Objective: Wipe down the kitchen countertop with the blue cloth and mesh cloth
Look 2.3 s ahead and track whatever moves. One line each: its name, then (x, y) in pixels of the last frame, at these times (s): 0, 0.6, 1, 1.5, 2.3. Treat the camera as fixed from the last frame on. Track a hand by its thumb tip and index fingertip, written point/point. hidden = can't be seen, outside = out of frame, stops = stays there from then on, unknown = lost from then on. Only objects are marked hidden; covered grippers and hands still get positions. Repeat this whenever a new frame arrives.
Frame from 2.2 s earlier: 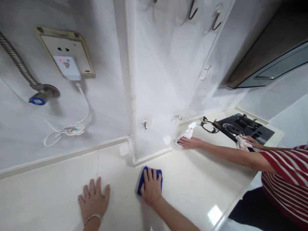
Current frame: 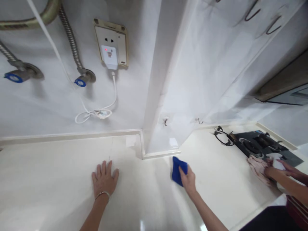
blue cloth: (180, 171) (161, 167) (141, 173) (143, 165) (171, 164)
right hand: (180, 168)/(179, 164) (154, 175)/(157, 163) (143, 182)/(138, 171) (146, 167)/(140, 159) (175, 171)/(169, 158)

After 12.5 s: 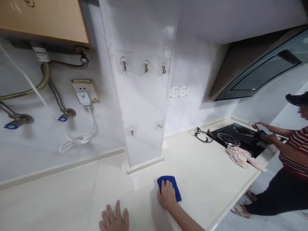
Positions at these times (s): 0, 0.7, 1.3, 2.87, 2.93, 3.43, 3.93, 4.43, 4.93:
blue cloth: (169, 188) (163, 196) (147, 210) (144, 195) (146, 194) (143, 196) (141, 175) (140, 174) (142, 172)
left hand: (123, 211)/(117, 204) (157, 207)/(154, 197) (121, 198)/(121, 190) (110, 197)/(104, 189) stops
right hand: (161, 192)/(161, 182) (168, 191)/(171, 185) (151, 215)/(147, 197) (147, 195)/(147, 181) (151, 188)/(151, 179) (147, 184)/(148, 184) (146, 164)/(147, 167) (131, 181)/(138, 167) (144, 171)/(140, 166)

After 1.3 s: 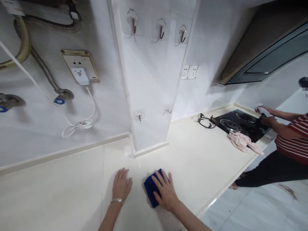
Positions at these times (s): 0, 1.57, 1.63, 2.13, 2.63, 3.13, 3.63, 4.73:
blue cloth: (155, 187) (150, 175) (152, 174) (150, 175) (146, 157) (145, 157) (147, 155) (155, 151)
left hand: (129, 178)/(128, 170) (119, 177)/(112, 170) stops
right hand: (158, 191)/(155, 176) (153, 174)/(152, 163) (157, 169)/(156, 161) (153, 166)/(154, 165) (151, 148)/(151, 150) (137, 163)/(143, 151) (149, 154)/(145, 150) (151, 155)/(150, 147)

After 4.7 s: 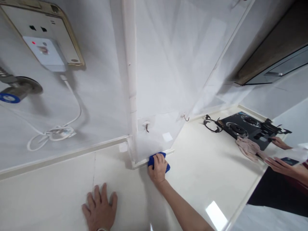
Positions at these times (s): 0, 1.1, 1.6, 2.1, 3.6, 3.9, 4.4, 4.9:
blue cloth: (158, 162) (155, 191) (160, 189) (158, 208) (152, 210) (154, 212) (158, 202) (179, 168)
left hand: (111, 196)/(103, 186) (110, 195)/(102, 187) (158, 195)/(150, 186) (153, 204)/(146, 189) (144, 214)/(138, 200) (145, 209)/(139, 196) (112, 198)/(105, 188) (102, 200)/(90, 192)
right hand: (153, 167)/(152, 157) (156, 186)/(154, 179) (167, 187)/(168, 178) (168, 211)/(169, 204) (160, 199)/(161, 194) (158, 200)/(161, 204) (156, 207)/(155, 189) (179, 171)/(180, 161)

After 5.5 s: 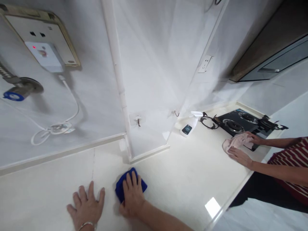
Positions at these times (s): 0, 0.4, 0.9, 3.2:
blue cloth: (130, 185) (159, 177) (173, 157) (145, 169)
left hand: (101, 190)/(91, 183) (101, 188)/(91, 181) (101, 189)/(91, 182) (86, 207)/(76, 196)
right hand: (121, 204)/(125, 179) (161, 187)/(160, 171) (168, 157)/(173, 149) (137, 175)/(145, 160)

